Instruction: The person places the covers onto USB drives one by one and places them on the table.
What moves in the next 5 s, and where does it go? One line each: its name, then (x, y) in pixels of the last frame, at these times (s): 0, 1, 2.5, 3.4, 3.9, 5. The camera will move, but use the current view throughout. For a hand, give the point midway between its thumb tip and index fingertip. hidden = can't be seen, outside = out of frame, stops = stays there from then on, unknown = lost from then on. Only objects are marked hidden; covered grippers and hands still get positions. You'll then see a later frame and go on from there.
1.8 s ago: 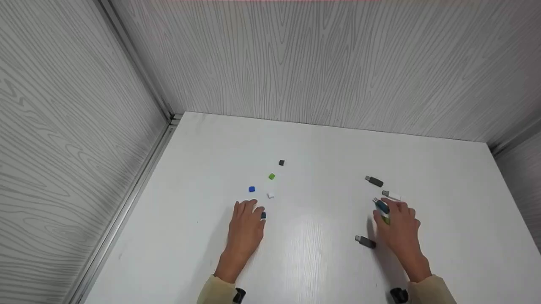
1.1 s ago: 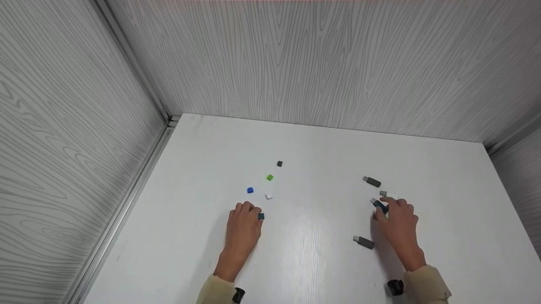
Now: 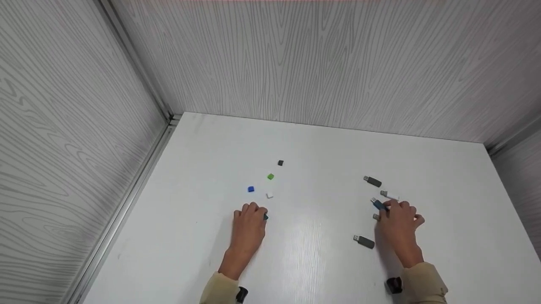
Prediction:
teal USB drive: (380, 205) (379, 205) (377, 206) (375, 206) (375, 205) (348, 210)
teal USB cap: (265, 217) (268, 216) (273, 215) (276, 215) (277, 216) (283, 215)
left hand: (262, 211) (268, 212) (273, 213) (274, 212) (275, 212) (280, 212)
right hand: (380, 204) (380, 204) (378, 206) (379, 204) (379, 202) (352, 206)

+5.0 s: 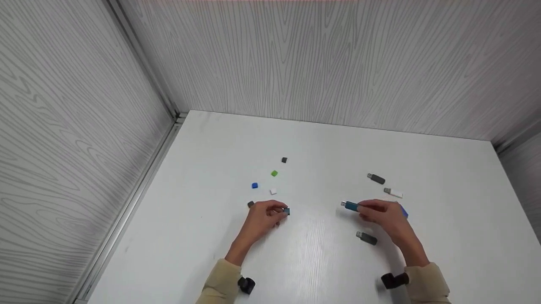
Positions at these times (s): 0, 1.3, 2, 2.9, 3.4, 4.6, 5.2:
teal USB drive: (351, 206) (327, 217) (320, 218) (319, 219) (318, 219) (316, 222) (316, 226)
teal USB cap: (287, 211) (304, 215) (308, 217) (310, 218) (309, 218) (307, 221) (307, 225)
left hand: (284, 208) (300, 211) (305, 213) (307, 213) (307, 212) (304, 217) (304, 220)
right hand: (355, 202) (330, 213) (324, 215) (322, 215) (321, 215) (319, 219) (320, 223)

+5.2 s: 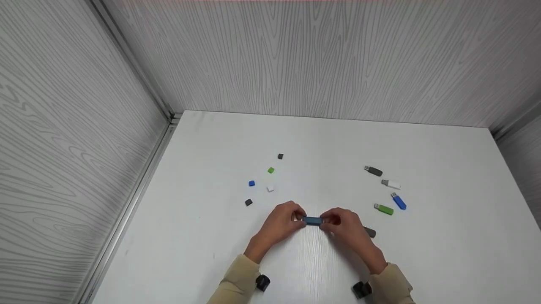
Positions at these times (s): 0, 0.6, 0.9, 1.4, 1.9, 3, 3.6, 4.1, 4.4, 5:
left hand: (302, 216) (302, 215) (302, 215) (301, 213) (292, 209) (257, 195) (244, 195) stops
right hand: (318, 218) (318, 217) (318, 218) (318, 216) (323, 216) (350, 222) (360, 228) (370, 229) stops

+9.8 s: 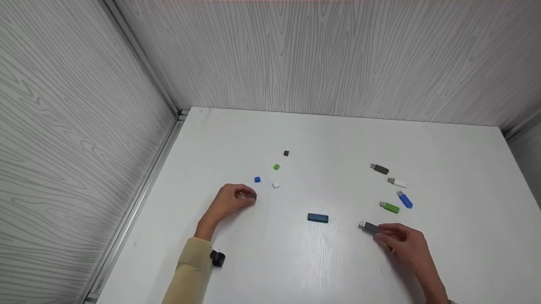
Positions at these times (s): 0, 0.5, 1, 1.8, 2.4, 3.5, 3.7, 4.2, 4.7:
gray USB drive: (369, 228) (361, 222) (351, 217) (339, 205) (332, 202) (323, 200) stops
gray USB cap: (254, 196) (262, 202) (276, 204) (296, 202) (304, 200) (312, 198) stops
left hand: (252, 194) (260, 199) (273, 202) (292, 199) (301, 196) (309, 194) stops
right hand: (373, 226) (365, 221) (355, 216) (342, 205) (336, 201) (326, 199) stops

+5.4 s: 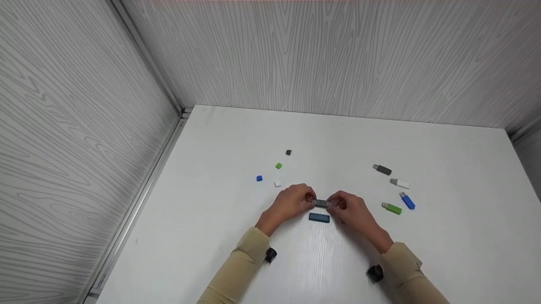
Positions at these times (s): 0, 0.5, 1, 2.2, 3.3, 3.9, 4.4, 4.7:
left hand: (310, 197) (309, 197) (308, 197) (286, 184) (274, 179) stops
right hand: (325, 201) (324, 201) (325, 200) (347, 192) (360, 192) (368, 189) (384, 184) (391, 183)

